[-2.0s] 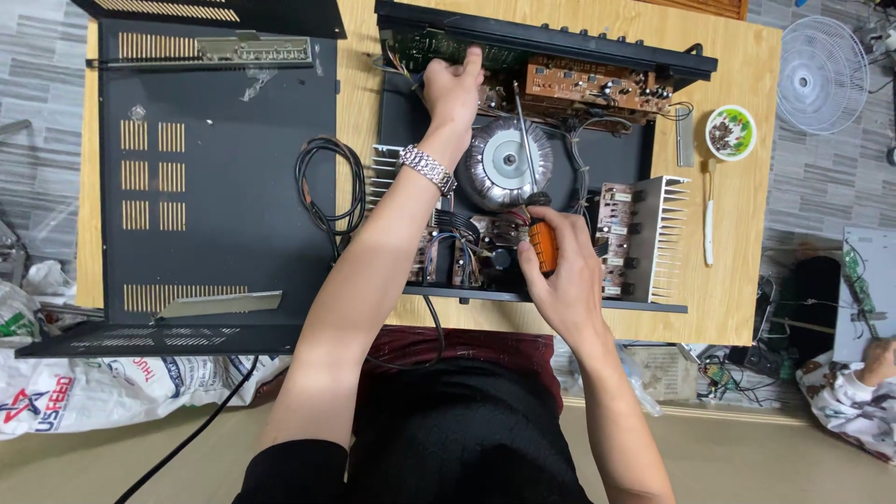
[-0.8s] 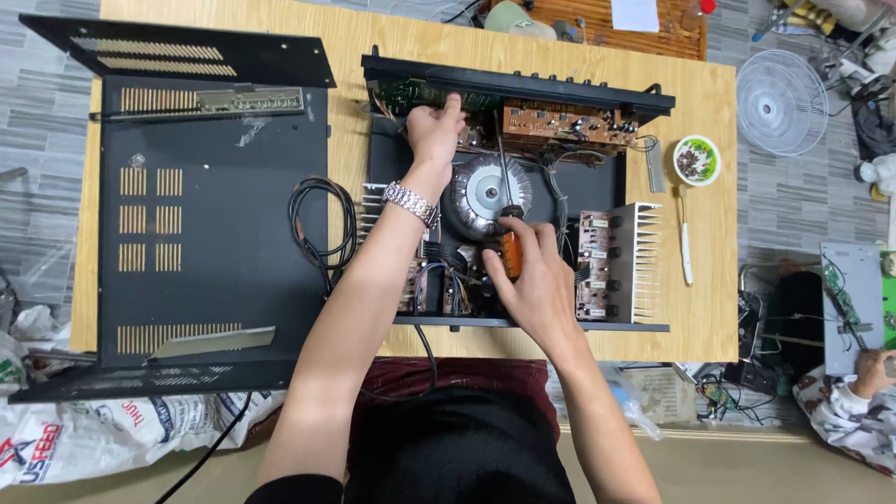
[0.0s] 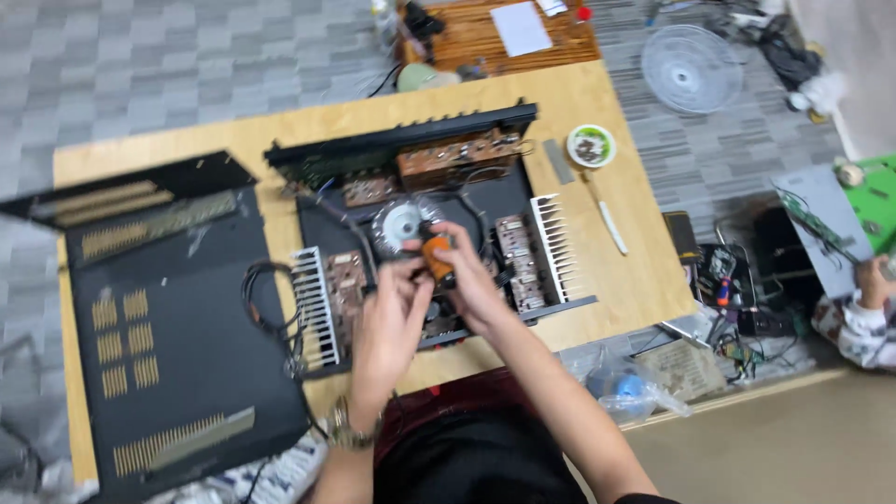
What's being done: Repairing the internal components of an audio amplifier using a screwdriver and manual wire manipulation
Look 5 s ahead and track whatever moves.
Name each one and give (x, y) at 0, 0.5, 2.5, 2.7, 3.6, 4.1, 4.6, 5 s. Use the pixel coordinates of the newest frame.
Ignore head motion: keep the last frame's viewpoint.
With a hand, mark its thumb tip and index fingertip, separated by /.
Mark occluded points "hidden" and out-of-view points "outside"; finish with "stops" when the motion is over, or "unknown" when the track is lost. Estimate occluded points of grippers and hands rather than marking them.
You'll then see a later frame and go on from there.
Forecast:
orange-handled screwdriver: (428, 241) (418, 238) (441, 223) (429, 243) (417, 242) (417, 240) (415, 243) (412, 246)
left hand: (430, 281)/(414, 273) (433, 288)/(419, 270) (419, 326)/(412, 292) (417, 286)/(422, 268) (440, 298)/(448, 274) (438, 291)/(435, 267) (434, 302)/(437, 276) (436, 298)/(445, 280)
right hand: (435, 247)/(431, 225) (419, 247)/(420, 229) (488, 257)/(480, 253) (477, 266)/(471, 257) (438, 297)/(442, 278) (436, 282)/(438, 243) (434, 293)/(432, 244) (431, 297)/(429, 247)

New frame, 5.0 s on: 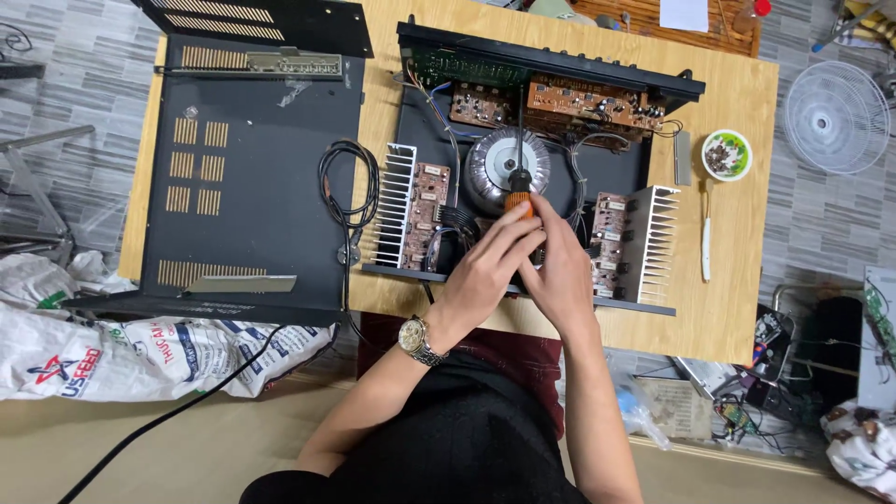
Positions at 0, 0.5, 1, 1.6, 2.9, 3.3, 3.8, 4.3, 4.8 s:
orange-handled screwdriver: (519, 183) (519, 184) (521, 185) (521, 185) (530, 188) (532, 189) (517, 206) stops
small metal screw: (264, 119) (264, 119) (264, 119) (264, 119) (264, 119) (264, 119) (330, 107) (404, 93) (409, 95)
left hand: (521, 246)/(542, 231) (514, 252)/(540, 225) (510, 253)/(545, 227) (513, 245)/(533, 232) (258, 119)/(241, 105) (255, 119)/(248, 115) (257, 118)/(255, 119) (396, 91)/(403, 88) (405, 94)/(410, 90)
right hand: (514, 243)/(534, 191) (512, 242)/(533, 195) (509, 245)/(534, 196) (515, 243)/(537, 197) (522, 240)/(514, 201) (525, 240)/(517, 204) (533, 245)/(526, 242) (533, 249)/(527, 250) (536, 248)/(529, 248)

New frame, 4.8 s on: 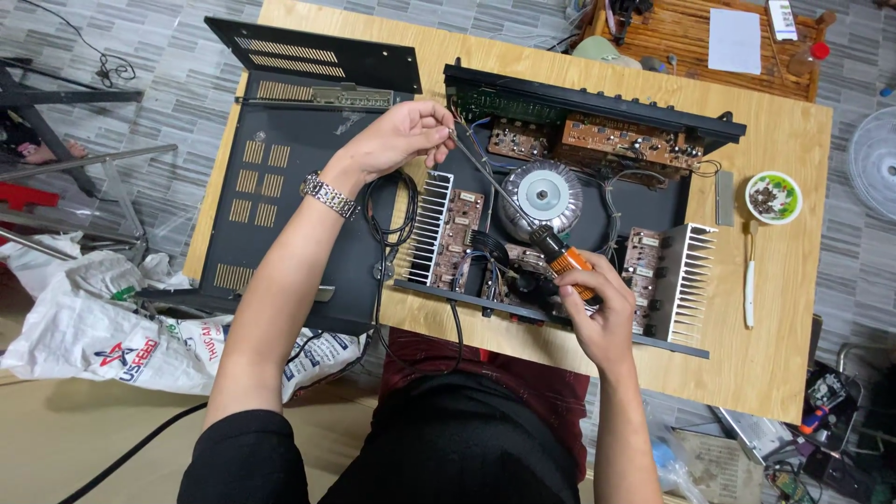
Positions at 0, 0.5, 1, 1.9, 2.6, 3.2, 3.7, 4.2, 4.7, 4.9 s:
orange-handled screwdriver: (546, 239) (543, 240) (524, 248) (570, 244) (551, 246) (447, 208) (436, 184) (431, 182) stops
small metal screw: (452, 133) (451, 143) (456, 148) (545, 108) (506, 113) hidden hidden hidden hidden hidden
left hand: (449, 132)/(454, 128) (445, 142)/(451, 138) (450, 147)/(454, 145) (512, 117)/(485, 117) (504, 122)/(478, 117) (502, 126)/(475, 109) (501, 129)/(476, 109) (504, 130)/(478, 111) stops
right hand: (564, 281)/(557, 281) (560, 281)/(553, 280) (534, 295)/(522, 271) (558, 283)/(558, 262) (544, 291)/(544, 264) (436, 260)/(437, 216) (421, 233)/(425, 191) (420, 235)/(416, 185) stops

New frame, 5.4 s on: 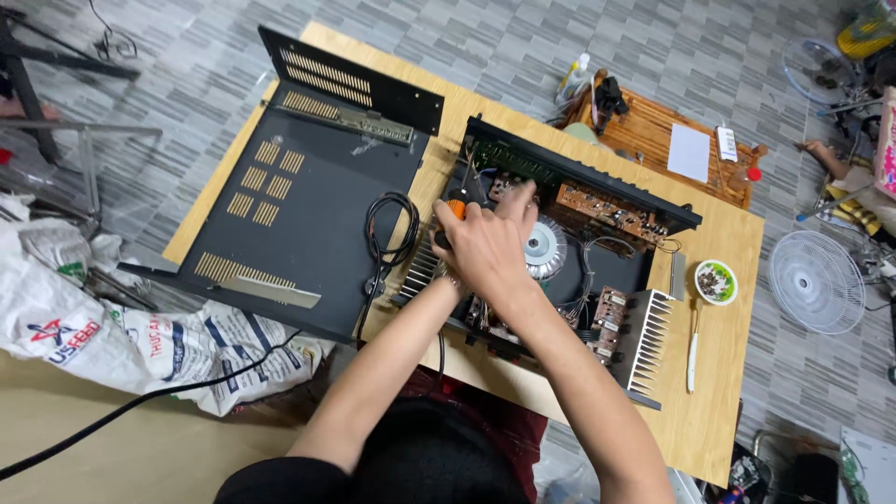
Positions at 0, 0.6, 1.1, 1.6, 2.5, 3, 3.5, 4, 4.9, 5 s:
left hand: (524, 198)/(523, 175) (445, 261)/(427, 237) (434, 265)/(427, 228) (431, 272)/(439, 234) (455, 266)/(427, 247) (440, 265)/(446, 257) (451, 268)/(437, 251) (430, 265)/(439, 262) (442, 266)/(442, 241) (448, 269)/(447, 243)
right hand: (434, 254)/(441, 206) (437, 260)/(443, 208) (437, 267)/(435, 215) (441, 258)/(437, 220) (449, 266)/(441, 218) (444, 263)/(431, 225) (446, 268)/(435, 230) (435, 261)/(425, 230) (441, 263)/(433, 229) (444, 264)/(438, 228)

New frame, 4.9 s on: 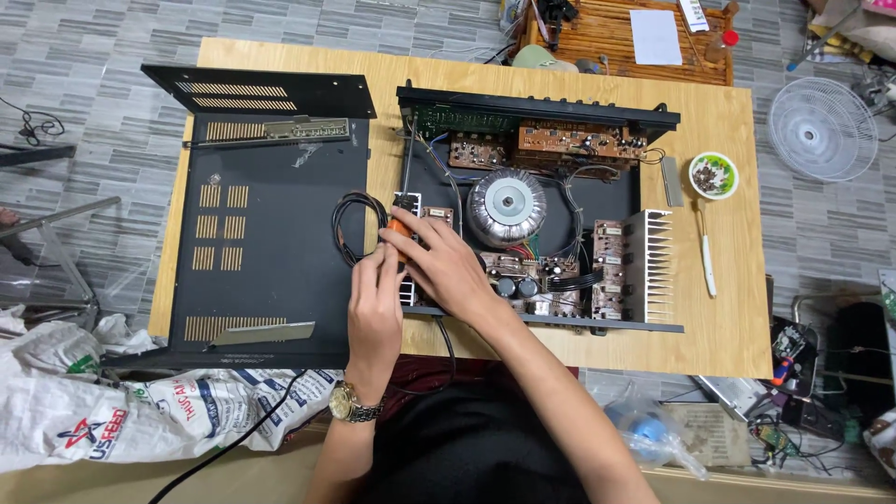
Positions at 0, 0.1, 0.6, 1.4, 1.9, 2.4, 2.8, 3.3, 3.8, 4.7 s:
left hand: (404, 268)/(394, 243) (411, 270)/(400, 244) (419, 267)/(401, 242) (414, 268)/(401, 239) (417, 272)/(413, 240) (414, 272)/(405, 239) (411, 267)/(394, 233) (409, 272)/(417, 246) (413, 272)/(401, 235) (414, 270)/(398, 231)
right hand: (406, 262)/(383, 232) (411, 261)/(388, 229) (413, 269)/(394, 230) (417, 261)/(393, 223) (416, 263)/(400, 219) (412, 267)/(392, 220) (413, 268)/(387, 224) (414, 262)/(393, 213) stops

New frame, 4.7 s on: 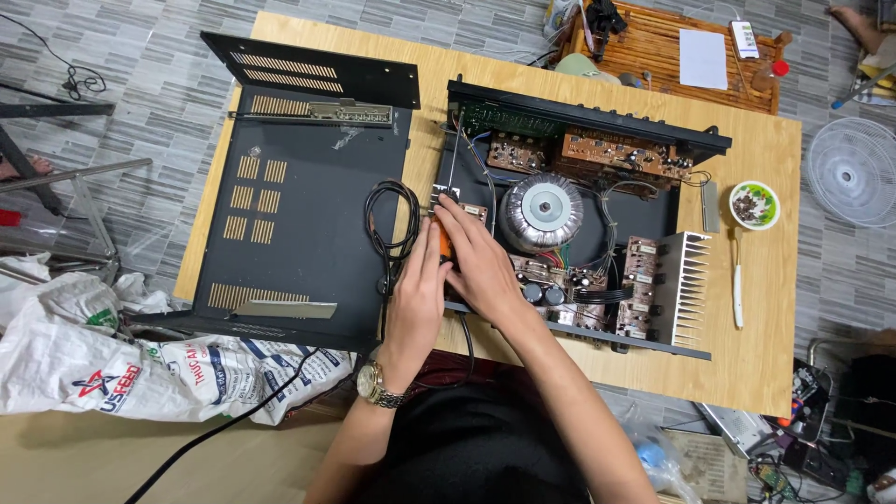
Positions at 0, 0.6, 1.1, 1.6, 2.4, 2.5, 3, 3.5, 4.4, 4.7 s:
orange-handled screwdriver: (448, 197) (445, 201) (449, 197) (450, 197) (452, 196) (452, 195) (447, 206) (410, 230) (349, 177) (352, 177)
left hand: (451, 264)/(440, 222) (445, 263)/(428, 221) (449, 264)/(441, 222) (454, 266)/(447, 223) (455, 267)/(449, 224) (456, 267)/(450, 225) (461, 270)/(450, 229) (417, 259)/(408, 210) (352, 197)/(346, 183) (366, 206)/(350, 182)
right hand: (445, 263)/(434, 207) (443, 264)/(435, 206) (442, 264)/(436, 206) (449, 264)/(438, 205) (448, 265)/(439, 206) (448, 266)/(438, 206) (451, 267)/(440, 215) (400, 321)/(416, 241) (552, 295)/(547, 284) (554, 297)/(548, 285)

